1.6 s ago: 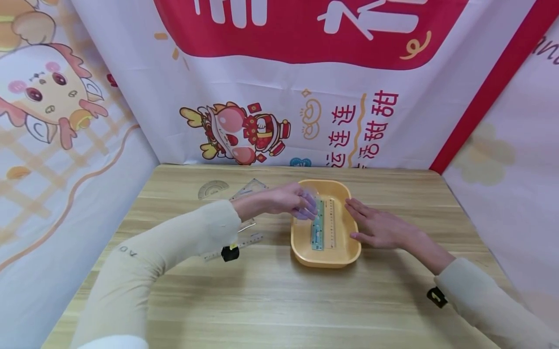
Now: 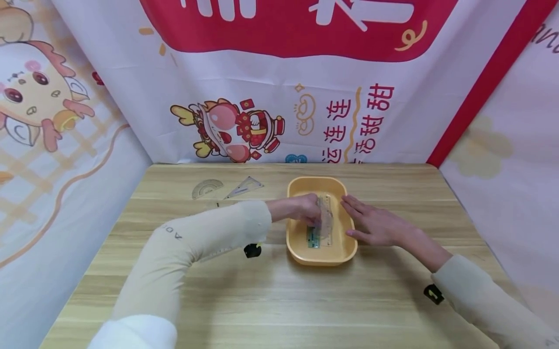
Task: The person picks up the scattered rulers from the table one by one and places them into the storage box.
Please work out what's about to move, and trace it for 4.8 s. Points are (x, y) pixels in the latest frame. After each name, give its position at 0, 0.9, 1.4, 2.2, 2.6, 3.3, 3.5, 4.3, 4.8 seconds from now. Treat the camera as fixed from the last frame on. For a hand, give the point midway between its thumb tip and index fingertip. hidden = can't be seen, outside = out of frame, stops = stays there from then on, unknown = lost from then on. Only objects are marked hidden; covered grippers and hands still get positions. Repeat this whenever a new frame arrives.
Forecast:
clear straight ruler: (225, 249) (225, 249) (225, 249) (229, 245) (230, 244) (230, 240) (232, 239) (255, 224) (267, 215)
left hand: (316, 217) (287, 206) (255, 221) (230, 239) (227, 244) (225, 241) (226, 240) (252, 230) (263, 221)

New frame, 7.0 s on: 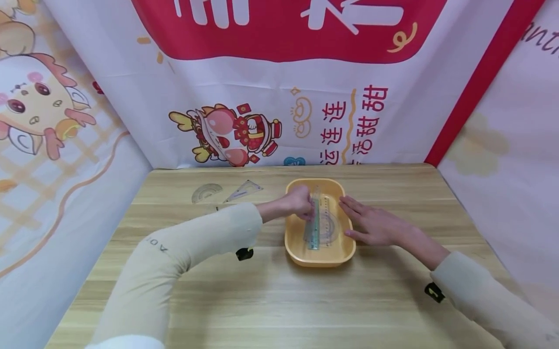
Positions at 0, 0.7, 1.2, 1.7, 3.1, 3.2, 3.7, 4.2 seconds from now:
clear set square: (214, 229) (214, 229) (214, 229) (214, 229) (228, 223) (228, 223) (230, 221) hidden
left hand: (308, 214) (313, 217) (306, 214) (290, 210) (233, 215) (231, 219) (239, 226) (239, 226)

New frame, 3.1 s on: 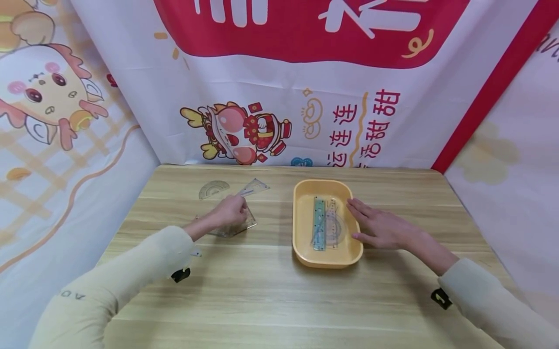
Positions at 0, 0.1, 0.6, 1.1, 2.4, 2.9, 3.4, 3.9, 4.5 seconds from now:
clear set square: (245, 221) (245, 220) (247, 220) hidden (249, 209) (256, 209) (263, 207) (279, 210) (306, 211)
left hand: (241, 213) (239, 217) (247, 224) (247, 224) (246, 211) (258, 208) (264, 205) (278, 206) (305, 211)

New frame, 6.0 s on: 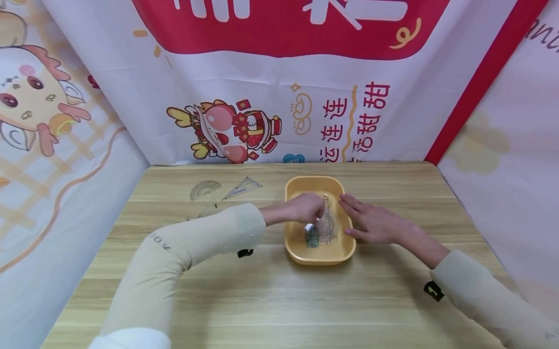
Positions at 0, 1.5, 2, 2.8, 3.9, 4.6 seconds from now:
left hand: (314, 220) (256, 181) (246, 182) (244, 185) (244, 179) (255, 183)

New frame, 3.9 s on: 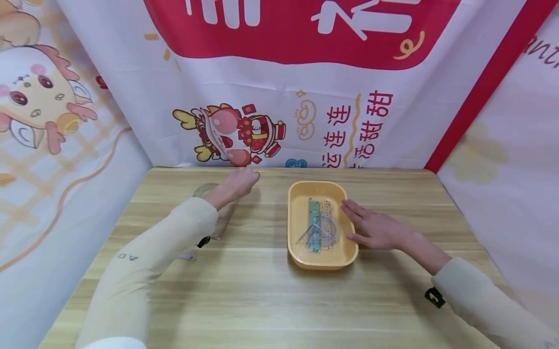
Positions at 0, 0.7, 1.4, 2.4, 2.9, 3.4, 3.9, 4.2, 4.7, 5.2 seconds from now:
blue-marked clear set square: (249, 186) (258, 188) (270, 195) (305, 206) (317, 210) (318, 222) stops
left hand: (248, 182) (260, 186) (271, 194) (308, 205) (317, 206) (318, 206) (311, 197) (305, 195) (285, 197) (259, 203)

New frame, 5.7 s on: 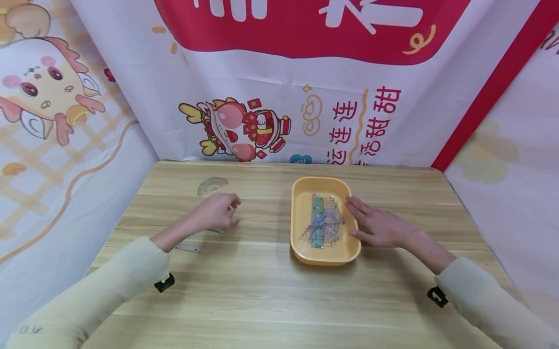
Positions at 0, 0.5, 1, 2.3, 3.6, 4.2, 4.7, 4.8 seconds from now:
clear narrow set square: (218, 228) (222, 219) (225, 218) (228, 215) (270, 210) (299, 209) (316, 210) (319, 212)
left hand: (236, 213) (221, 224) (220, 226) (226, 218) (265, 213) (294, 210) (306, 210) (308, 211)

